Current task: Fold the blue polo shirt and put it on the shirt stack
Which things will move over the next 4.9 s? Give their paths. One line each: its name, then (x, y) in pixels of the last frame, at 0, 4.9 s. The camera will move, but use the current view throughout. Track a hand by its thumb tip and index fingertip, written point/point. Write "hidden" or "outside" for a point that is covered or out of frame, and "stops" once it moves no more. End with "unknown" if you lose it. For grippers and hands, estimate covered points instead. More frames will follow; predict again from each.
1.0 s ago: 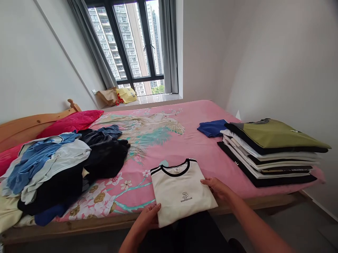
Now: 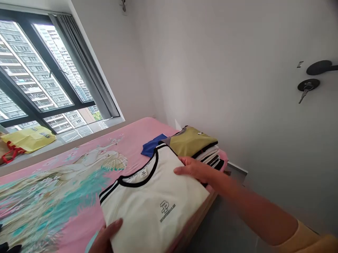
folded cream T-shirt with black trim: (153, 204) (193, 151)
right hand: (174, 171)/(169, 165) (94, 203)/(104, 187)

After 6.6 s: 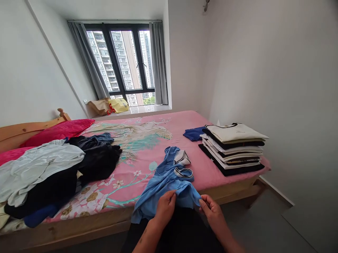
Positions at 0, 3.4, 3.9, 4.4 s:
blue polo shirt: (166, 186) hidden hidden (162, 197)

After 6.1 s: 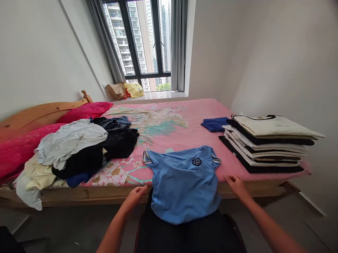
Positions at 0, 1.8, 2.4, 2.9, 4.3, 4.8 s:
blue polo shirt: (184, 184) (184, 184) (183, 197) (179, 183) (177, 175) (179, 181)
left hand: (146, 182)/(144, 184) (138, 220)/(137, 223) (157, 170)/(157, 167) (145, 164)/(144, 162) (171, 143)/(172, 145) (174, 162)/(177, 164)
right hand: (223, 173)/(226, 174) (233, 214)/(229, 209) (183, 161)/(178, 158) (178, 155)/(181, 152) (186, 149)/(185, 151) (181, 160)/(179, 161)

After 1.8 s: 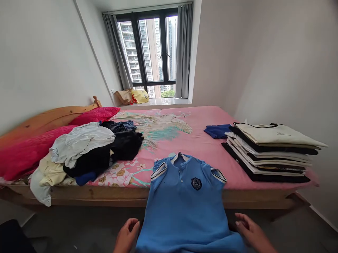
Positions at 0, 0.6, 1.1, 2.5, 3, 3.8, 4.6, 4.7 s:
blue polo shirt: (186, 207) (185, 202) (182, 189) (180, 183) (181, 188) (180, 190) (178, 184) (178, 184)
left hand: (141, 220)/(140, 224) (160, 173)/(160, 170) (150, 166)/(148, 164) (174, 147)/(176, 149) (177, 166)/(180, 168) (178, 169)/(179, 169) stops
right hand: (235, 220)/(232, 216) (185, 164)/(181, 162) (181, 159)/(184, 156) (189, 153)/(188, 156) (184, 165)/(182, 165) (183, 170)/(182, 172) (182, 167)/(182, 170) (182, 166)/(181, 170)

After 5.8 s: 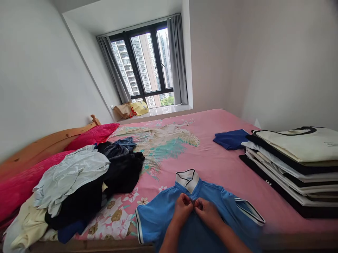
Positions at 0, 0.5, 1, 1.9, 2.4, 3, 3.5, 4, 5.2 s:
blue polo shirt: (195, 228) (200, 234) (199, 235) (200, 230) (201, 232) (200, 233) (201, 233) (201, 233) (206, 239)
left hand: (192, 205)/(189, 202) (195, 207)/(192, 204) (189, 197)/(187, 199) (191, 192)/(190, 190) (193, 193)/(190, 191) (193, 193)/(187, 190) (192, 192)/(187, 189) (193, 195)/(191, 191) (147, 205)/(145, 207)
right hand: (197, 207)/(197, 209) (196, 204)/(197, 207) (193, 197)/(197, 195) (196, 190)/(195, 193) (195, 191)/(194, 193) (195, 195)/(194, 195) (195, 195)/(194, 195) (193, 192)/(196, 195) (260, 213)/(262, 215)

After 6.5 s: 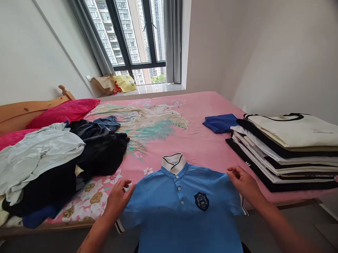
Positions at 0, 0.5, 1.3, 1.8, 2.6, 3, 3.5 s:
blue polo shirt: (185, 213) (180, 207) (183, 221) (184, 220) (183, 218) stops
left hand: (135, 185)/(133, 183) (165, 157)/(164, 163) (166, 184)/(169, 182) (164, 179)/(167, 179) (160, 178)/(160, 173) (168, 185)/(168, 183) (163, 178)/(164, 180)
right hand: (227, 172)/(227, 171) (179, 157)/(181, 159) (189, 181)/(186, 176) (193, 174)/(188, 176) (195, 175)/(192, 173) (193, 180)/(193, 174) (197, 183)/(194, 180)

